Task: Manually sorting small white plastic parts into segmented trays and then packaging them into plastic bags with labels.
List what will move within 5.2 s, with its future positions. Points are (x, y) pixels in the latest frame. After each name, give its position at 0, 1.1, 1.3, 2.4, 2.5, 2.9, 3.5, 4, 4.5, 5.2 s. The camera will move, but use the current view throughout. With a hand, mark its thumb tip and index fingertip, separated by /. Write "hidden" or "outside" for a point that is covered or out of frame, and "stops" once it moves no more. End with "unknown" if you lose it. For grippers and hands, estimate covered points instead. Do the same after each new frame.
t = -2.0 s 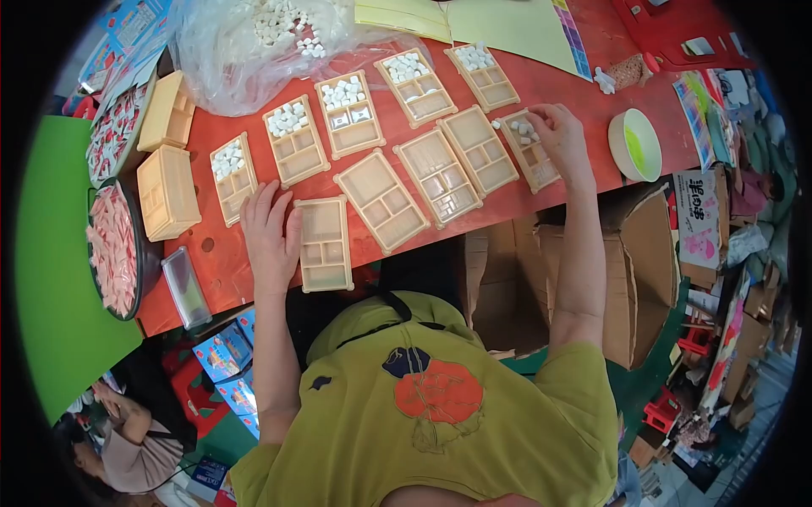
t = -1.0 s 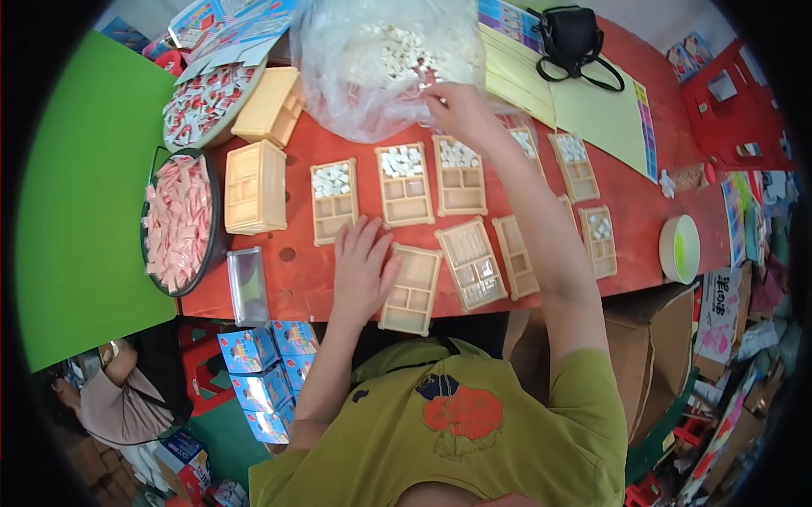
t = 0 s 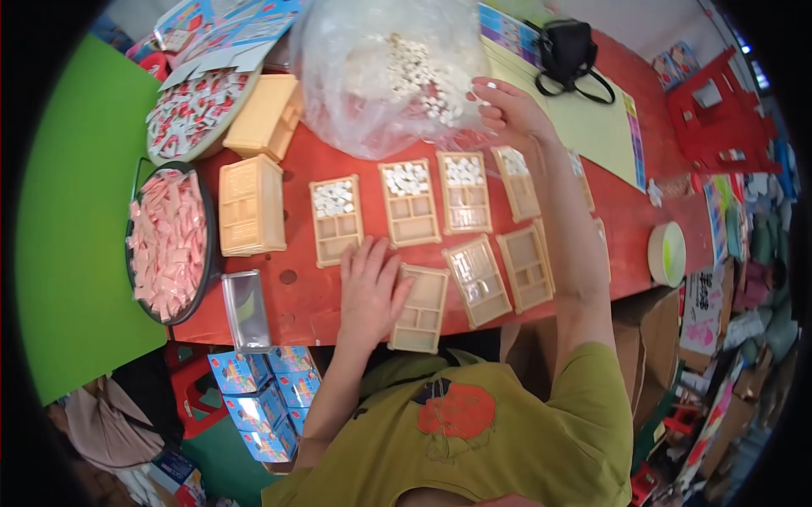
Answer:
beige segmented tray: (603, 250) (587, 246) (585, 244) (586, 251) (585, 252) (595, 250) stops
handful of small white pieces: (490, 99) (596, 236) stops
left hand: (410, 281)/(395, 258) (392, 266)/(388, 248) (391, 267)/(385, 249) (397, 267)/(390, 247) (396, 267)/(388, 248) (393, 272)/(390, 255) (390, 269)/(386, 258) (392, 270)/(385, 258) (394, 273)/(386, 262) (412, 287)/(395, 269)
right hand: (476, 88)/(471, 83) (597, 226)/(597, 219) (603, 203)/(604, 199) (575, 204)/(582, 203) (578, 205)/(586, 201) (601, 251)/(602, 247) (558, 226)/(562, 222) (597, 230)/(599, 222) (510, 189)/(511, 178) (398, 77)/(399, 67)

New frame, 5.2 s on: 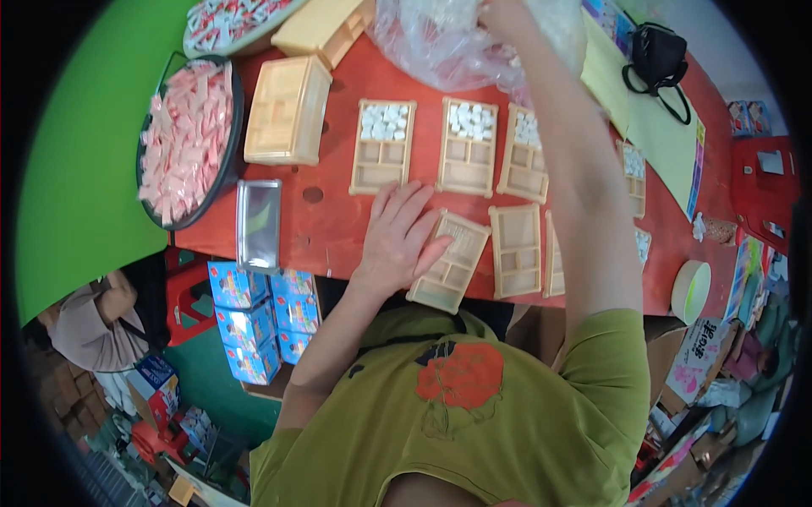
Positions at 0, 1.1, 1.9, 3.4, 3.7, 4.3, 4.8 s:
beige segmented tray: (449, 261) (452, 248) stops
handful of small white pieces: (487, 18) (451, 227) (455, 216) stops
left hand: (446, 238)/(433, 215) (458, 288)/(447, 255) (460, 284)/(450, 245) (455, 234)/(452, 212) (449, 227)/(447, 211) (437, 183)/(445, 178) (485, 217)/(493, 209)
right hand: (477, 21)/(480, 12) (466, 227)/(466, 208) (483, 203)/(478, 194) (492, 190)/(486, 185) (479, 191)/(472, 183) (499, 169)/(497, 169) (524, 223)/(524, 205)

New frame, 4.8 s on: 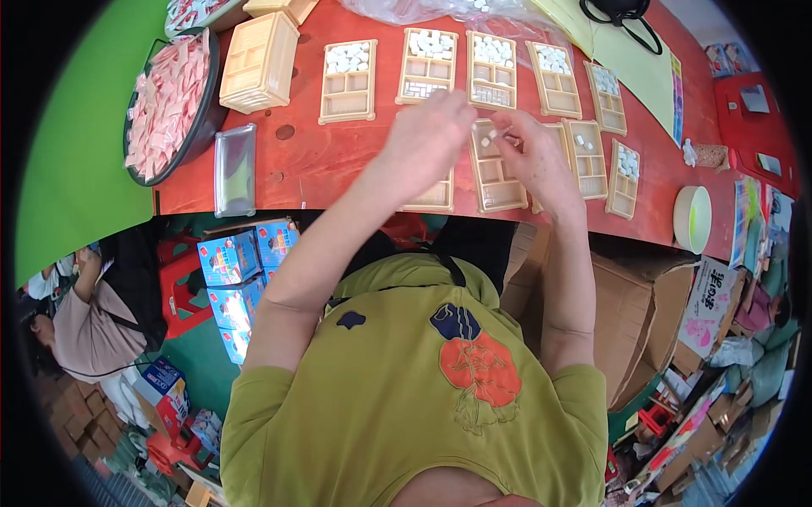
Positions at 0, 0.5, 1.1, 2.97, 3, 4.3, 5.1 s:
beige segmented tray: (499, 166) (492, 161) (495, 172) (487, 152) stops
handful of small white pieces: hidden hidden outside (487, 130) stops
handful of small white pieces: hidden hidden hidden hidden hidden outside (546, 145)
left hand: (456, 131)/(463, 122) (496, 211)/(499, 176) (487, 233)/(487, 192) (475, 208)/(476, 174) (475, 209)/(476, 175) (474, 224)/(481, 204) (468, 211)/(473, 192)
right hand: (499, 135)/(496, 118) (518, 78)/(515, 73) outside (512, 106)/(503, 99) (511, 101)/(503, 94) outside (545, 150)/(544, 135)

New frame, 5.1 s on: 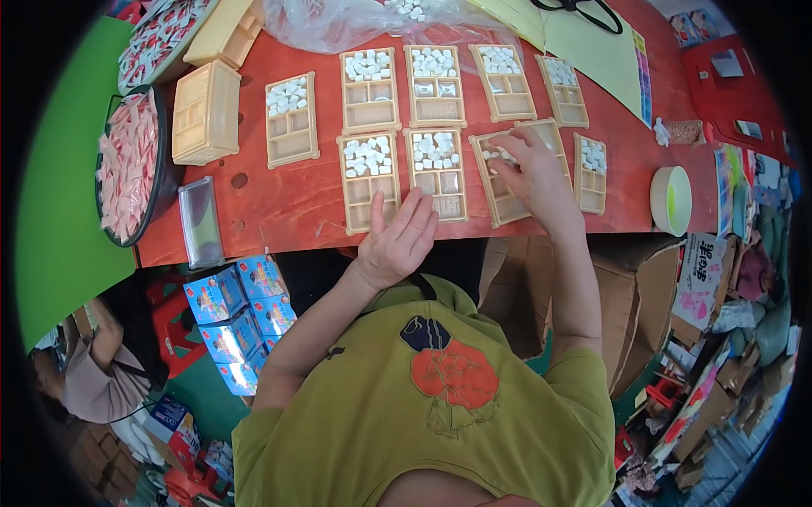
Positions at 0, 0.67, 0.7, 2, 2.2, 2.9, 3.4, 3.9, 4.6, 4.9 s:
handful of small white pieces: hidden hidden hidden outside (451, 6) (545, 140) (543, 147) stops
left hand: (428, 233)/(430, 214) (430, 236)/(432, 216) (430, 237)/(432, 215) (436, 246)/(439, 226) (434, 244)/(438, 223) (424, 233)/(430, 216) (426, 233)/(430, 215) (491, 242)/(500, 225) (481, 243)/(490, 222) (482, 245)/(492, 226)
right hand: (500, 159)/(498, 143) (521, 129)/(521, 125) (521, 127)/(522, 124) outside outside (555, 144)/(552, 133) (552, 141)/(555, 139) (555, 146)/(555, 138) (552, 150)/(550, 138) (548, 155)/(547, 144)

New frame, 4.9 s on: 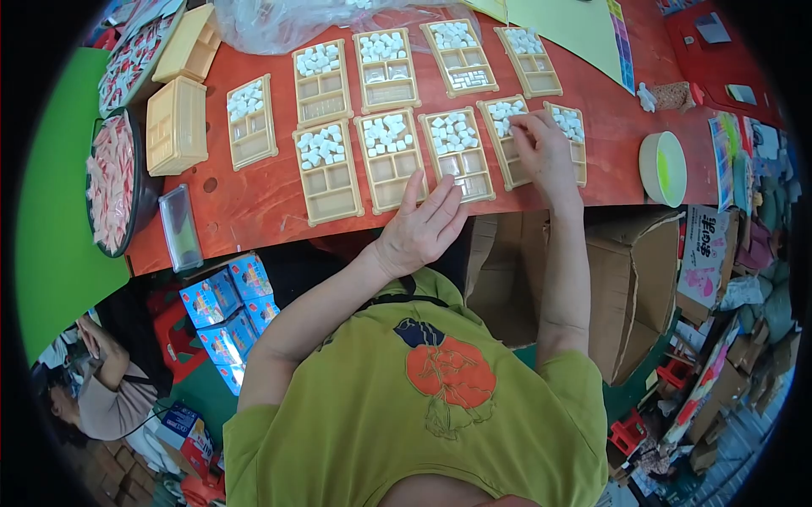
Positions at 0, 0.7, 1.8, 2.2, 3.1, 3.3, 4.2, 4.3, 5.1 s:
left hand: (451, 227)/(461, 206) (445, 225)/(456, 209) (316, 206)/(313, 191) (313, 188)/(298, 174) (326, 195)/(310, 185) (330, 195)/(313, 182) (324, 197)/(313, 184) (324, 197)/(313, 184) (281, 168)/(267, 152)
right hand: (517, 127)/(515, 116) (557, 134)/(565, 123) (473, 39)/(476, 17) (459, 22)/(466, 15) (416, 141)/(404, 120) (346, 156)/(335, 135) (429, 156)/(469, 116) (453, 137)/(495, 109) (247, 130)/(244, 97)

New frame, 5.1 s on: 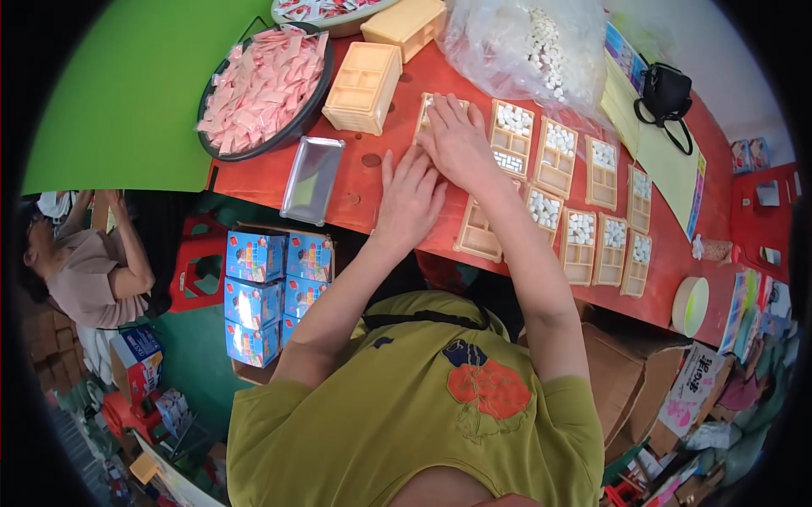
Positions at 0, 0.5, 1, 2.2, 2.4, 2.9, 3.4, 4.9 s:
white bowl of green plastic pieces: (690, 305) (690, 305) (687, 306) (572, 342) (573, 337) (569, 337) (567, 337) (561, 337)
left hand: (441, 186)/(438, 166) (417, 180)/(418, 167) (528, 237)/(542, 230) (558, 342)/(559, 320) (559, 338)/(559, 319) (554, 337)/(553, 317) (554, 337)/(552, 316) (544, 337)/(546, 314)
right hand: (424, 135)/(433, 105) (598, 182)/(612, 165) (673, 315)/(674, 318) (573, 347)/(575, 340) (609, 326)/(612, 321) (565, 338)/(570, 332) (567, 340)/(570, 331) (555, 337)/(558, 332)

